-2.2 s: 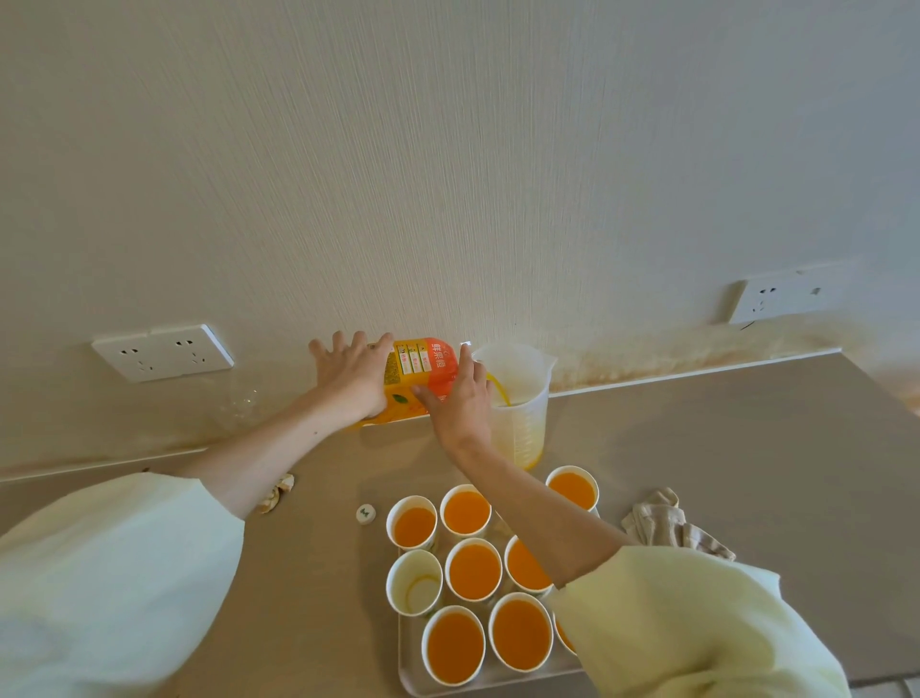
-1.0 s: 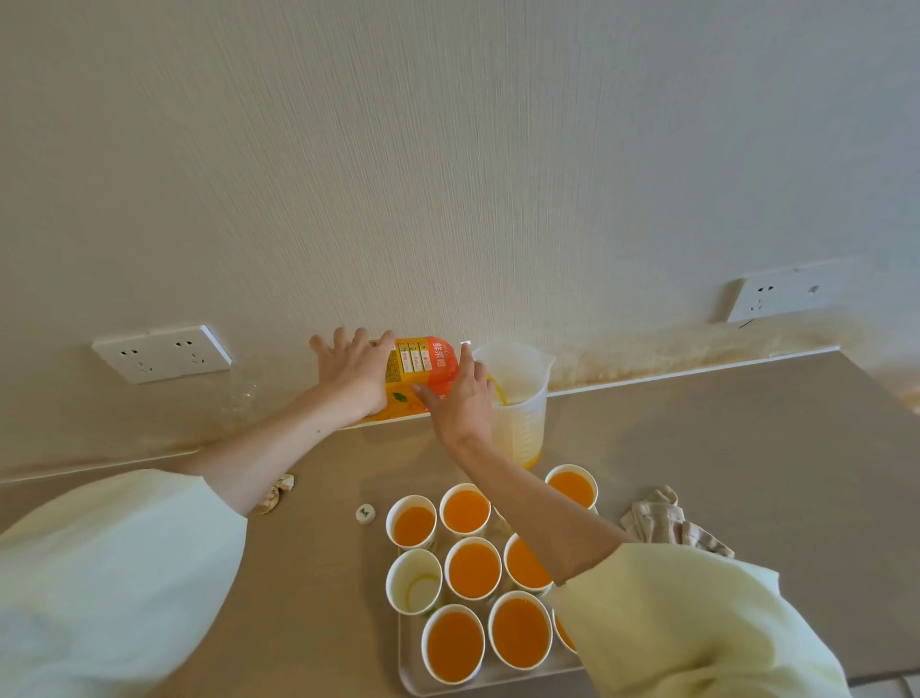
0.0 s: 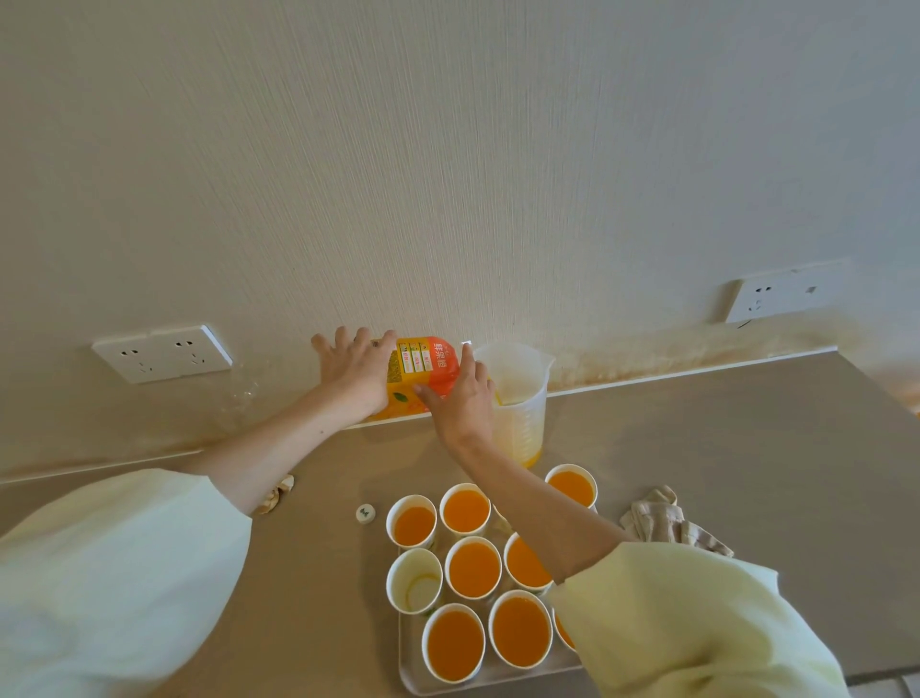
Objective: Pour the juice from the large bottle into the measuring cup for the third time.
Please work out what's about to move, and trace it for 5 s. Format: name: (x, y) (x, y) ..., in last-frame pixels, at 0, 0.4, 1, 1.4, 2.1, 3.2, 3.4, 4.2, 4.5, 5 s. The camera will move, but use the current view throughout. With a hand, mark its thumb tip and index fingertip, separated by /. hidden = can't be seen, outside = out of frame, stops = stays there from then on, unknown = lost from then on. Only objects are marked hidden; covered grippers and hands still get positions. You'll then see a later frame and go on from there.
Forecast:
large orange juice bottle: (371, 383) (372, 384) (365, 396) (369, 414) (379, 418) stops
white bottle cap: (365, 514) (365, 514) (365, 514) (365, 514) (365, 514) (320, 401) (323, 336) (350, 342) stops
left hand: (380, 393)/(391, 323) (382, 394)/(391, 323) (368, 418)/(376, 345) (393, 441)/(361, 366) (387, 443)/(365, 389) (327, 402)/(321, 399) (326, 342)/(315, 325) (370, 324)/(359, 330) (349, 340)/(345, 342) (356, 345)/(344, 342)
right hand: (416, 382)/(471, 342) (415, 382)/(471, 342) (407, 394)/(462, 345) (409, 382)/(434, 337) (371, 421)/(384, 364) (358, 429)/(395, 373) (339, 419)/(391, 356) (351, 409)/(370, 363) stops

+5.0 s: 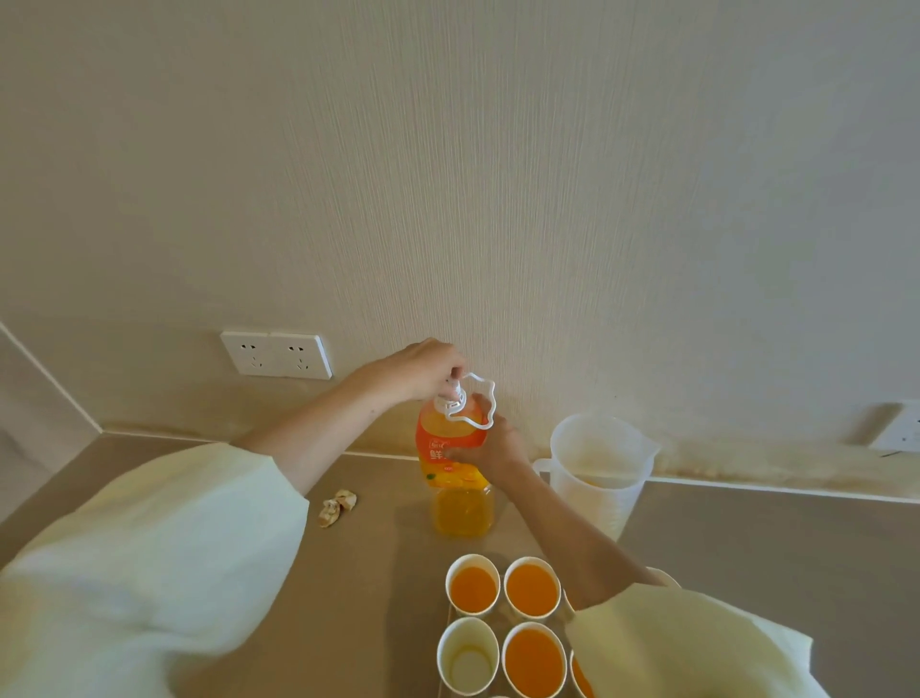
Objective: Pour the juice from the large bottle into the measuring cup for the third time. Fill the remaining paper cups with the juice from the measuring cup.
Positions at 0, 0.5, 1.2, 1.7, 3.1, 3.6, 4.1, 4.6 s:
translucent plastic measuring cup: (597, 475) (597, 475) (597, 475) (597, 475) (597, 475) (592, 483) (591, 479) (612, 449)
left hand: (460, 389)/(449, 383) (453, 386)/(451, 385) (460, 383)/(449, 383) (452, 384)/(447, 382) (455, 382)/(465, 359) (535, 489)/(529, 461) (548, 474)/(549, 480) (575, 442)/(584, 457)
right hand: (442, 453)/(462, 411) (442, 448)/(465, 405) (440, 446)/(462, 410) (440, 444)/(464, 409) (471, 458)/(511, 418) (664, 507)/(688, 469) (582, 516)/(630, 467) (626, 478)/(647, 427)

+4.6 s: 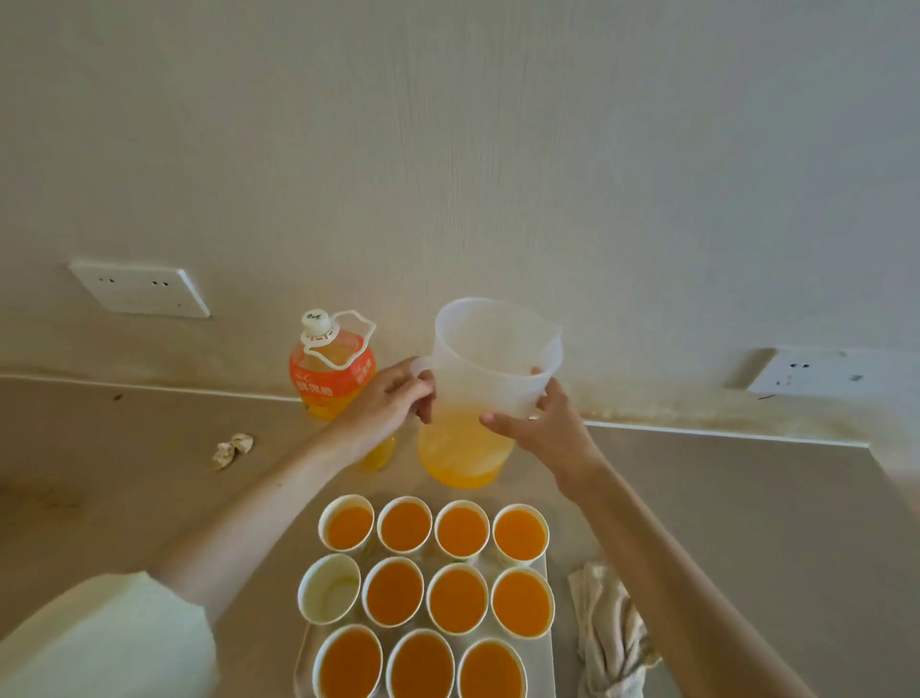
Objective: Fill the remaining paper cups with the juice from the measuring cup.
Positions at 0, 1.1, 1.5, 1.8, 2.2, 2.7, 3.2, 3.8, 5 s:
translucent plastic measuring cup: (482, 393) (143, 616) (157, 625) (157, 622) (157, 617) (163, 614) (158, 622) (162, 619) (153, 624)
left hand: (429, 386)/(432, 402) (142, 544)/(77, 584) (184, 566)/(117, 582) (192, 562)/(128, 573) (204, 550)/(139, 568) (216, 549)/(157, 566) (224, 553)/(158, 571) (230, 553)/(171, 565) (225, 552)/(162, 571)
right hand: (478, 423)/(516, 371) (138, 644)/(255, 571) (163, 637)/(257, 599) (160, 634)/(251, 593) (158, 636)/(237, 594) (166, 642)/(241, 593) (147, 659)/(229, 597) (149, 659)/(230, 593) (153, 657)/(221, 592)

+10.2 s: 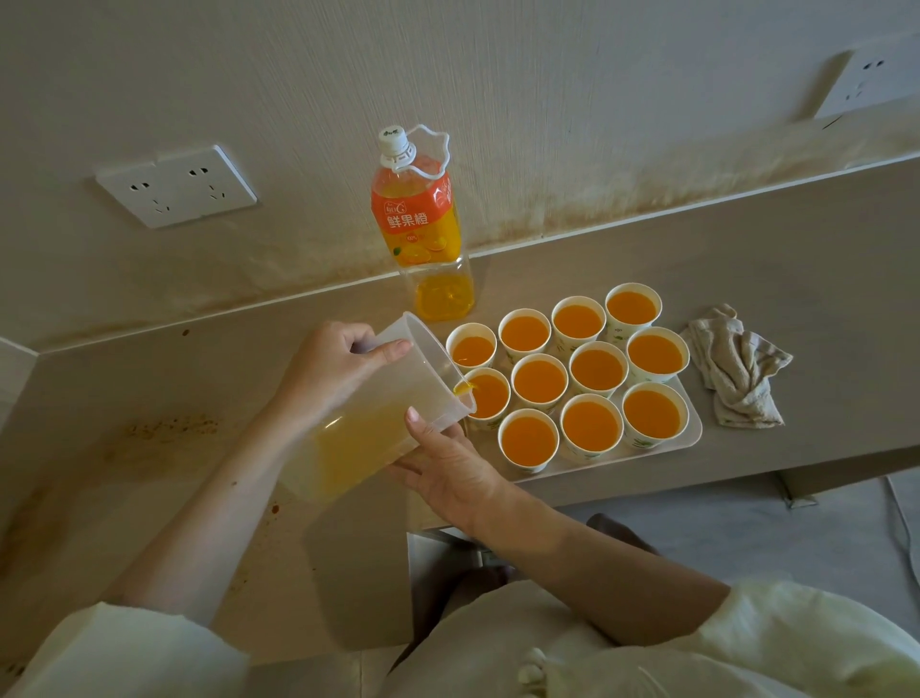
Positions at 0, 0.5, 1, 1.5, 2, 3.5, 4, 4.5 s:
translucent plastic measuring cup: (377, 410) (373, 420) (370, 384) (375, 362) stops
left hand: (413, 340)/(360, 366) (382, 358)/(351, 392) (387, 309)/(352, 345) (406, 290)/(370, 318) (415, 285)/(377, 312) stops
right hand: (400, 419)/(403, 400) (383, 431)/(398, 407) (386, 398)/(407, 386) (388, 376)/(404, 373) (391, 368)/(401, 369) (394, 367)/(397, 364) stops

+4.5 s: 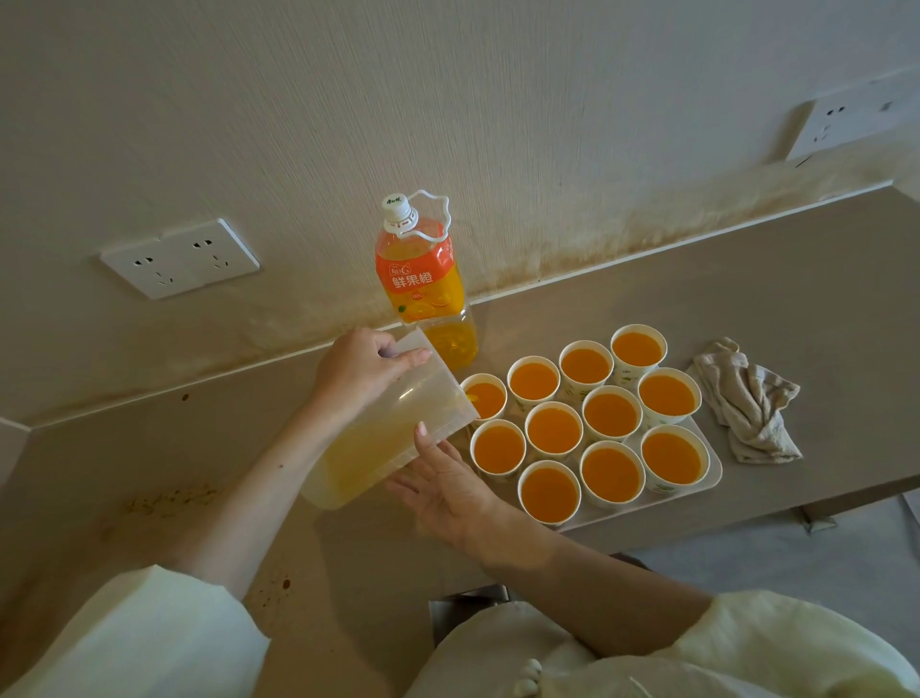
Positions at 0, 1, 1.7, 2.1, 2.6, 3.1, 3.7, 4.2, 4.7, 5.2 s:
translucent plastic measuring cup: (388, 419) (387, 418) (387, 429) (391, 478) (469, 569) (479, 576) (474, 558) (470, 548) (478, 559) (505, 559)
left hand: (431, 346)/(387, 370) (430, 346)/(385, 368) (403, 361)/(376, 394) (391, 409)/(358, 450) (466, 503)/(434, 554) (495, 477)/(474, 535) (505, 457)/(486, 508) (510, 452)/(490, 498) (494, 462)/(476, 518) (501, 476)/(485, 537)
right hand: (408, 430)/(405, 425) (406, 429)/(404, 426) (400, 444)/(415, 421) (386, 511)/(415, 466) (465, 581)/(489, 534) (499, 592)/(491, 546) (506, 583)/(480, 535) (499, 567)/(482, 530) (495, 580)/(485, 533) (513, 577)/(516, 528)

